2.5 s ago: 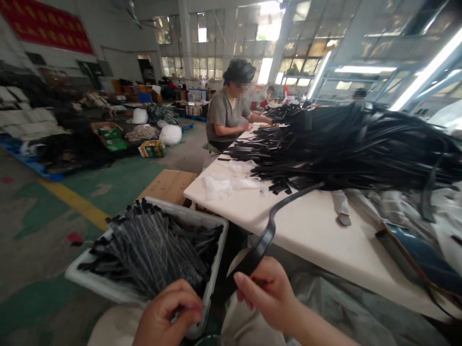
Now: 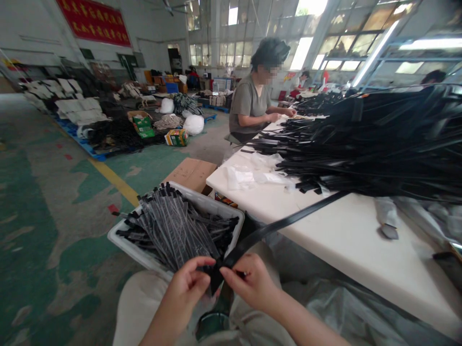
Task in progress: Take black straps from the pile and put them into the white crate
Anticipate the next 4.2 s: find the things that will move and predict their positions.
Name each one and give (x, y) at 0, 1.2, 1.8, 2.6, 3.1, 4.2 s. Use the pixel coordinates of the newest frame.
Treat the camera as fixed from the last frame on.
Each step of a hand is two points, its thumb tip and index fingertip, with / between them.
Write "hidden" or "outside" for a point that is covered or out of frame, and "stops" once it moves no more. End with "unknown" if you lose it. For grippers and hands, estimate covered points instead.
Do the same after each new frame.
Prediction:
black strap: (274, 227) (271, 228) (269, 242) (259, 248) (238, 251) (244, 256)
clear plastic sleeve: (206, 298) (213, 310) (209, 301) (218, 281) (213, 281) (213, 278)
left hand: (217, 281)/(213, 264) (219, 292)/(212, 275) (217, 279)/(213, 264) (224, 261)/(222, 249) (217, 264)/(214, 283) (227, 272)/(225, 276)
right hand: (222, 269)/(245, 286) (222, 286)/(248, 294) (233, 251)/(230, 266) (225, 283)/(230, 268) (249, 236)/(240, 233) (246, 251)/(243, 248)

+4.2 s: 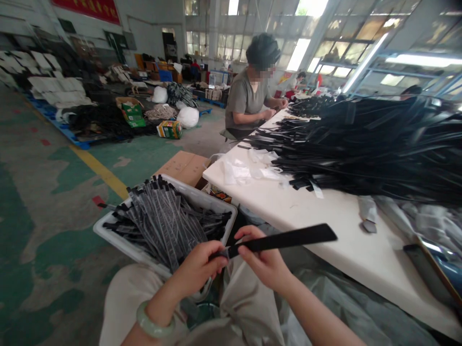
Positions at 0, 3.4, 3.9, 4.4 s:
black strap: hidden hidden (316, 163) (344, 182)
right hand: (246, 242)/(242, 239) (231, 253)/(228, 245) (306, 154)/(304, 157) (303, 181)/(304, 183)

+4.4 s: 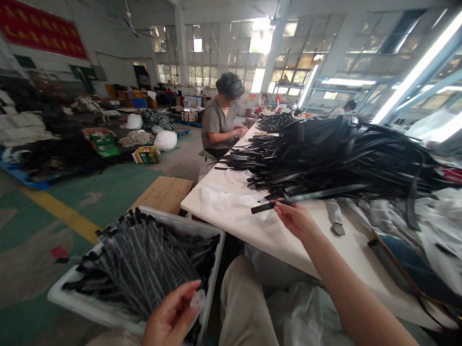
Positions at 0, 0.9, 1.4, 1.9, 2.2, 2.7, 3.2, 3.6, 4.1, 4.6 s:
black strap: (307, 197) (266, 261) (259, 284) (284, 304) (283, 317) (282, 327) (278, 306) (279, 310) (259, 297) (242, 290)
clear plastic sleeve: (197, 301) (197, 319) (144, 333) (129, 335) (139, 329) (142, 320) (152, 313) (156, 303) (148, 312) (83, 230)
left hand: (197, 304)/(197, 289) (197, 321)/(204, 328) (191, 315)/(194, 325) (195, 319)/(187, 318) (205, 322)/(198, 323) (213, 340)/(204, 286) (197, 293)/(196, 307) (207, 299)/(208, 307) (205, 286)/(205, 301) (174, 242)/(169, 265)
right hand: (274, 200)/(277, 201) (229, 292)/(221, 289) (246, 285)/(240, 278) (239, 305)/(237, 298) (241, 302)/(245, 318) (218, 309)/(217, 313) (226, 300)/(228, 309) (228, 306)/(228, 299) (243, 295)/(242, 299) (238, 310)/(242, 302)

